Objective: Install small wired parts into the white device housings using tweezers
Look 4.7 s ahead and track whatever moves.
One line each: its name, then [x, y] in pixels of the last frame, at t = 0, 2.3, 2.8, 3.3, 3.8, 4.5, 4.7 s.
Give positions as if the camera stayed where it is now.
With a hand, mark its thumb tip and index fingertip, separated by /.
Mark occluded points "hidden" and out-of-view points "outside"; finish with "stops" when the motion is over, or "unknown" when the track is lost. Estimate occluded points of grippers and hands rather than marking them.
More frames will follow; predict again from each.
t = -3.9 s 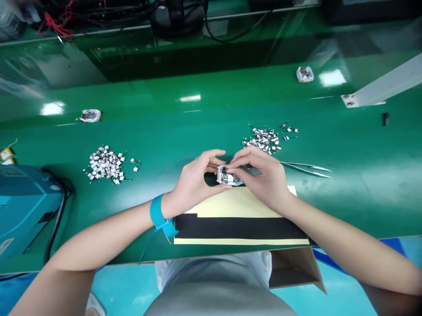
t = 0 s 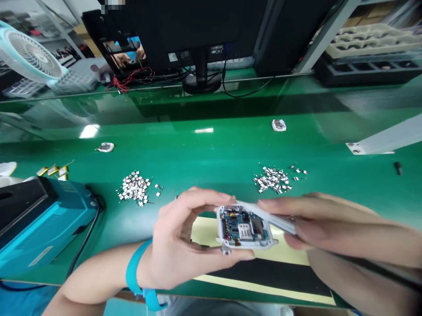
white device housing: [244, 227] [243, 239] [241, 242] [239, 236] [223, 178] [191, 142] [191, 142]
left hand: [246, 255]/[228, 197] [253, 280]/[232, 237] [247, 276]/[229, 238] [227, 256]/[228, 240] [223, 190]/[219, 182] [249, 175]/[254, 175] [254, 182]/[261, 183]

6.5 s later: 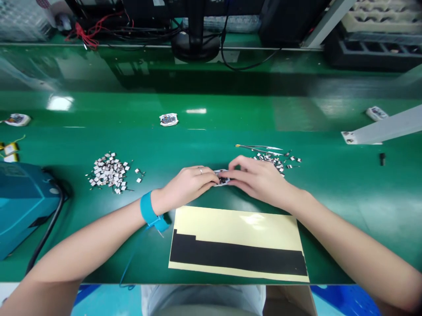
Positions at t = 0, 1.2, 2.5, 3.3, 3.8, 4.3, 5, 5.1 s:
white device housing: [221, 177] [229, 179] [233, 187] [233, 186] [233, 185] [229, 184] [224, 183] [223, 183]
left hand: [216, 184]/[219, 184] [223, 185]/[224, 184] [224, 184]/[223, 182] [225, 184]/[223, 182] [225, 186]/[225, 183] [219, 184]/[221, 184] stops
right hand: [231, 177]/[222, 172] [226, 185]/[223, 170] [226, 187]/[224, 175] [226, 187]/[224, 175] [249, 172]/[237, 175] [234, 183]/[239, 181] [230, 183]/[235, 187] [230, 183]/[236, 187]

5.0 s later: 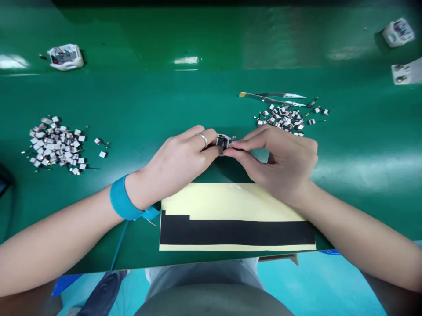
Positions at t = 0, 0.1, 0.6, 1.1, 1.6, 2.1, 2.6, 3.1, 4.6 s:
white device housing: [222, 145] [221, 145] [222, 144] [223, 145] [225, 151] [227, 154] [230, 164] [229, 161] [230, 176]
left hand: [215, 150]/[209, 156] [215, 151]/[210, 156] [217, 153]/[218, 148] [214, 155]/[240, 103] [222, 161]/[234, 122] [227, 168]/[233, 135] [232, 179]/[232, 140] [228, 174]/[230, 139] [235, 191]/[233, 152]
right hand: [230, 148]/[237, 154] [230, 148]/[239, 153] [238, 144]/[247, 145] [226, 148]/[230, 145] [243, 149]/[236, 151] [242, 150]/[233, 150] [239, 151]/[235, 156] [249, 149]/[231, 146] [238, 166]/[229, 167]

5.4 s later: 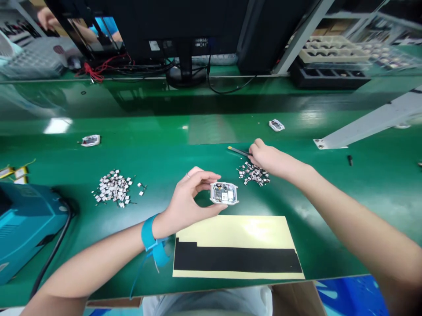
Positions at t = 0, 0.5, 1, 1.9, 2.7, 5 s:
white device housing: [224, 193] [252, 212] [248, 218] [246, 219] [248, 225] [245, 239]
metal tweezers: [247, 154] [360, 218] [351, 224] [335, 235] [322, 247] hidden
left hand: [225, 205]/[222, 180] [244, 231]/[244, 190] [249, 245]/[239, 207] [247, 248]/[230, 230] [259, 259]/[238, 234] [269, 283]/[234, 237]
right hand: [251, 156]/[252, 155] [342, 240]/[330, 221] unknown

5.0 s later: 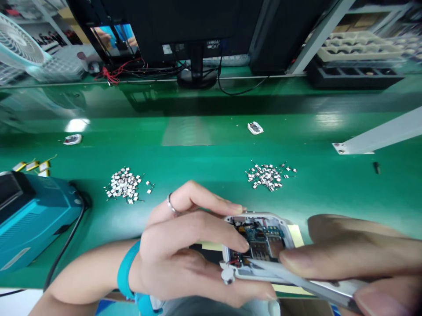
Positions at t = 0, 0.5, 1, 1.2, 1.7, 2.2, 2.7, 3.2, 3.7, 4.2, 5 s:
white device housing: [257, 247] [257, 251] [250, 241] [251, 239] [254, 185] [196, 132] [183, 131] stops
white device housing: [255, 128] [255, 128] [255, 128] [255, 128] [255, 128] [255, 128] [255, 128] [254, 112] [256, 125] [222, 194] [219, 193]
left hand: [282, 298]/[244, 243] [276, 303]/[242, 258] [250, 259]/[236, 239] [253, 256]/[236, 232] [230, 189]/[226, 180] [195, 137]/[192, 135] [258, 166]/[255, 168] [254, 169]/[252, 161] [246, 154]/[251, 150] [214, 199]/[221, 199] [212, 203]/[217, 204]

